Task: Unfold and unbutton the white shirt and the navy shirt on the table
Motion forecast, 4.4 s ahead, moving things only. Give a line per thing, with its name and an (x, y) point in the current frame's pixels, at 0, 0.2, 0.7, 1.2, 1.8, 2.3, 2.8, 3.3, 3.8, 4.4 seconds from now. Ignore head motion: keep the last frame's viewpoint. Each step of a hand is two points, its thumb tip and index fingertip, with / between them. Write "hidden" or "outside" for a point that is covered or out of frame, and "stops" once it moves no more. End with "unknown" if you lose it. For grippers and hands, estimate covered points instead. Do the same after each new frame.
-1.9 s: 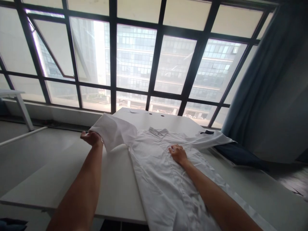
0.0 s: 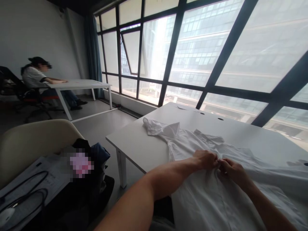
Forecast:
white shirt: (214, 180) (213, 180) (213, 183) (216, 188) (215, 192) (216, 192) (217, 189) stops
left hand: (219, 162)/(215, 161) (219, 161)/(216, 160) (220, 159)/(220, 160) (214, 159)/(207, 161) (219, 162)/(213, 162) (223, 163)/(219, 161) (221, 162)/(218, 163) (222, 163)/(218, 164) stops
right hand: (218, 159)/(219, 165) (219, 159)/(219, 165) (217, 160)/(218, 165) (234, 167)/(236, 170) (220, 159)/(220, 162) (225, 160)/(223, 163) (224, 162)/(221, 164) (223, 163)/(220, 165) (225, 161)/(224, 166) (224, 162)/(222, 164)

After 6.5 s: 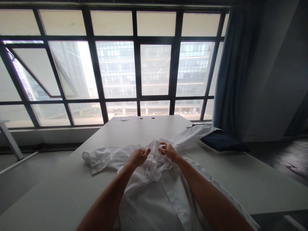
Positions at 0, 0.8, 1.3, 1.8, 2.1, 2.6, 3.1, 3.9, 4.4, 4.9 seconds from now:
white shirt: (156, 180) (157, 180) (158, 179) (157, 175) (158, 175) (158, 177) (156, 180) (135, 167) (123, 160) (111, 153)
left hand: (150, 151)/(146, 160) (144, 151)/(143, 152) (142, 152)/(142, 150) (140, 153)/(144, 152) (145, 155)/(151, 149) (142, 156)/(147, 152) (140, 148)/(140, 149) (124, 151)/(122, 146) unknown

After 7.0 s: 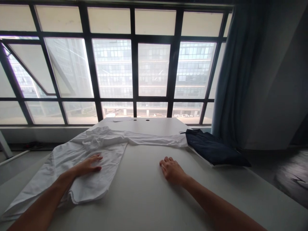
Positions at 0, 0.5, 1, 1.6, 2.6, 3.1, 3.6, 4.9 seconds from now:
navy shirt: (216, 149) (216, 149) (205, 139) (167, 166) (169, 163) (165, 163) (155, 170) (123, 162)
right hand: (163, 168)/(161, 167) (197, 155)/(201, 149) (202, 123)/(201, 122) (150, 175)/(149, 162) (152, 171)/(151, 163) (145, 171)/(143, 168) (168, 153)/(166, 151) (156, 175)/(155, 161)

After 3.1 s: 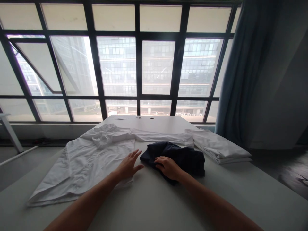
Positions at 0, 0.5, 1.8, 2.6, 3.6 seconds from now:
navy shirt: (174, 159) (165, 165) (135, 157) (140, 160) (138, 165)
left hand: (142, 166)/(143, 151) (137, 159)/(143, 157) (84, 139)/(83, 132) (131, 157)/(130, 157) (134, 148)/(134, 150)
right hand: (156, 166)/(152, 163) (177, 149)/(175, 148) (166, 169)/(164, 157) (175, 146)/(171, 140) (167, 161)/(167, 150)

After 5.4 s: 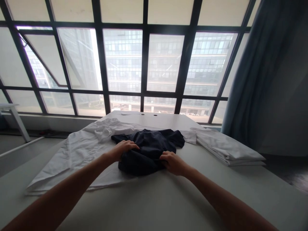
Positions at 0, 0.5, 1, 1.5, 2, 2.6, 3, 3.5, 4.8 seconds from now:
navy shirt: (148, 150) (154, 153) (156, 158) (152, 160) (152, 176) (151, 165) (154, 158) (152, 158) (152, 164)
right hand: (165, 161)/(159, 161) (191, 150)/(187, 152) (183, 151)/(181, 152) (186, 165)/(181, 163) (175, 159)/(172, 154) (177, 145)/(176, 141) (185, 130)/(185, 129) (149, 138)/(153, 139) (154, 139)/(155, 140)

